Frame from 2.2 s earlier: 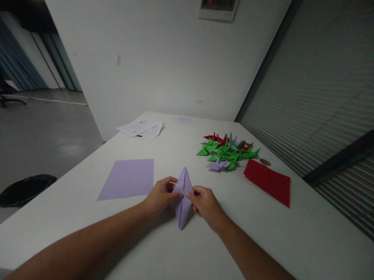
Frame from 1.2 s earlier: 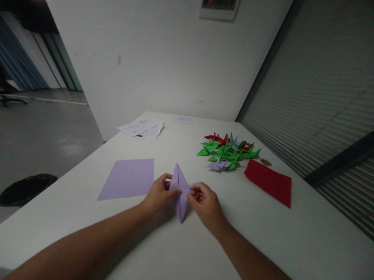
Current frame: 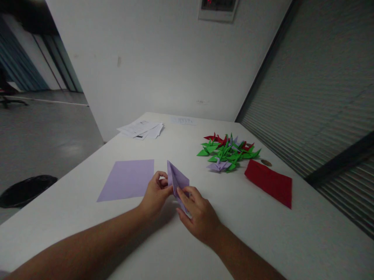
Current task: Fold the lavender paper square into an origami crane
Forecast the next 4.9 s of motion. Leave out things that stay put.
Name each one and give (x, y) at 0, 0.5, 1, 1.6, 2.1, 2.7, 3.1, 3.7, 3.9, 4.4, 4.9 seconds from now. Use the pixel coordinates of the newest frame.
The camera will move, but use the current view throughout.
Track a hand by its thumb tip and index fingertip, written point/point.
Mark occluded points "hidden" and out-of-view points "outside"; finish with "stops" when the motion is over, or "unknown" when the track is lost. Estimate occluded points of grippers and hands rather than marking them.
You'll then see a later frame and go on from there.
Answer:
partly folded lavender paper: (178, 185) (179, 182) (180, 187) (184, 198) (184, 199) (184, 198) (184, 197) (184, 199) (184, 198) (185, 200) (184, 201)
left hand: (178, 185)/(167, 179) (181, 187)/(176, 183) (180, 187)/(179, 183) (184, 191)/(176, 187) (184, 194)/(178, 187) (185, 197)/(180, 186) (185, 198)/(182, 186) (186, 199)/(181, 189) (185, 199)/(181, 189) (184, 196)/(178, 185) (184, 197)/(178, 185)
right hand: (180, 208)/(175, 188) (179, 211)/(174, 187) (187, 202)/(182, 186) (187, 192)/(190, 201) (187, 194)/(191, 202) (187, 194)/(191, 203) (187, 195)/(190, 202) (185, 197)/(182, 194) (185, 197)/(184, 196) (186, 196)/(192, 191) (185, 195)/(187, 193)

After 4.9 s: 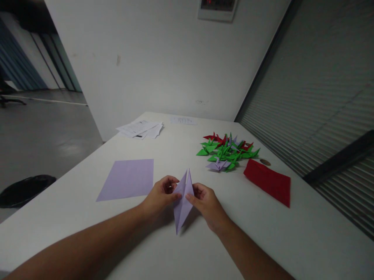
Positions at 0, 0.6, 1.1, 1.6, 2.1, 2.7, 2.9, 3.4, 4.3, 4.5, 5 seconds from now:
partly folded lavender paper: (183, 201) (183, 207) (184, 213) (183, 220) (181, 226) (179, 231) (180, 232) stops
left hand: (184, 196)/(178, 184) (186, 198)/(182, 194) (187, 199)/(182, 200) (188, 198)/(180, 202) (185, 197)/(178, 201) (186, 197)/(179, 201) (187, 198)/(180, 202) (187, 200)/(179, 202) (189, 206)/(179, 194) (190, 208)/(180, 195) (189, 209)/(181, 195)
right hand: (185, 195)/(186, 192) (183, 196)/(184, 198) (182, 197)/(185, 201) (184, 196)/(189, 202) (182, 198)/(189, 204) (182, 199)/(187, 204) (183, 197)/(187, 202) (183, 197)/(187, 203) (183, 197)/(186, 203) (183, 199)/(186, 205) (184, 195)/(187, 201)

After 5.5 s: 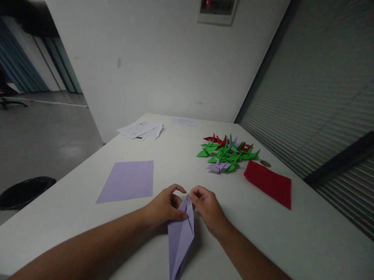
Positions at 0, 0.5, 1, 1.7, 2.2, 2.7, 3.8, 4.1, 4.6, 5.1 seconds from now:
partly folded lavender paper: (181, 232) (179, 227) (176, 222) (175, 228) (174, 231) (173, 233) stops
left hand: (189, 220)/(184, 195) (188, 212)/(182, 191) (187, 204)/(181, 190) (188, 210)/(184, 193) (187, 214)/(184, 194) (187, 215)/(184, 195) (189, 207)/(184, 196) (189, 209)/(185, 196) stops
right hand: (187, 193)/(190, 199) (187, 193)/(189, 199) (184, 199)/(189, 205) (186, 197)/(191, 207) (187, 195)/(192, 206) stops

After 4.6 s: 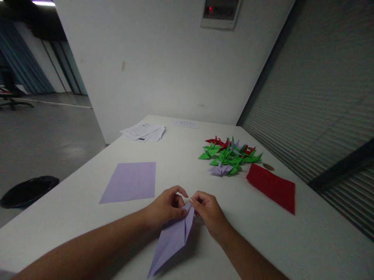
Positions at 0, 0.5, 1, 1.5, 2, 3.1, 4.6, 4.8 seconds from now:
partly folded lavender paper: (173, 237) (173, 237) (175, 233) (178, 216) (183, 202) (185, 198) stops
left hand: (190, 215)/(186, 199) (190, 214)/(186, 198) (190, 219)/(185, 199) (188, 208)/(180, 194) (185, 198)/(175, 189) (180, 190)/(171, 190) unknown
right hand: (188, 198)/(193, 207) (188, 198)/(193, 207) (191, 195)/(195, 205) (188, 201)/(191, 193) (187, 197)/(193, 205) stops

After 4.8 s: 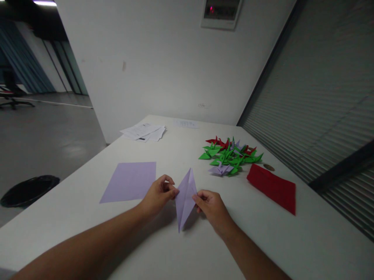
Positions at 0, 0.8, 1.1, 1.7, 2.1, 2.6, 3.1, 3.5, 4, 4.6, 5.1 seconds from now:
partly folded lavender paper: (186, 198) (186, 198) (186, 198) (186, 198) (186, 198) (183, 202) (179, 206) (177, 207) (180, 202) (183, 202) (185, 202)
left hand: (181, 189)/(173, 186) (181, 189)/(173, 186) (181, 189)/(173, 187) (181, 190)/(173, 187) (181, 190)/(173, 187) (185, 197)/(175, 187) (186, 200)/(176, 188) (185, 199)/(179, 190) (182, 207)/(184, 191) (183, 212)/(184, 190) (185, 212)/(185, 191)
right hand: (191, 194)/(195, 203) (192, 195)/(196, 203) (191, 195)/(195, 204) (191, 195)/(196, 204) (191, 195)/(195, 204) (187, 199)/(191, 207) (193, 212)/(182, 205) (190, 212)/(183, 208) (188, 211)/(182, 210) (189, 204)/(190, 208) (190, 198)/(193, 200)

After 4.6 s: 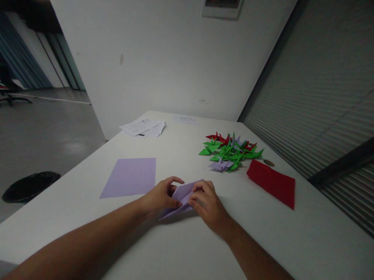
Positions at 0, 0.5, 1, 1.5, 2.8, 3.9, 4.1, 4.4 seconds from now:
partly folded lavender paper: (183, 198) (185, 197) (186, 197) (188, 196) (189, 192) (191, 192) stops
left hand: (182, 207)/(183, 185) (184, 207)/(185, 186) (184, 207)/(187, 190) (188, 209)/(184, 203) (187, 207)/(178, 198) (186, 215)/(180, 201) stops
right hand: (189, 199)/(189, 203) (190, 193)/(192, 195) (190, 194)/(193, 197) (191, 194)/(194, 196) (191, 190)/(198, 183) (194, 188)/(203, 182) stops

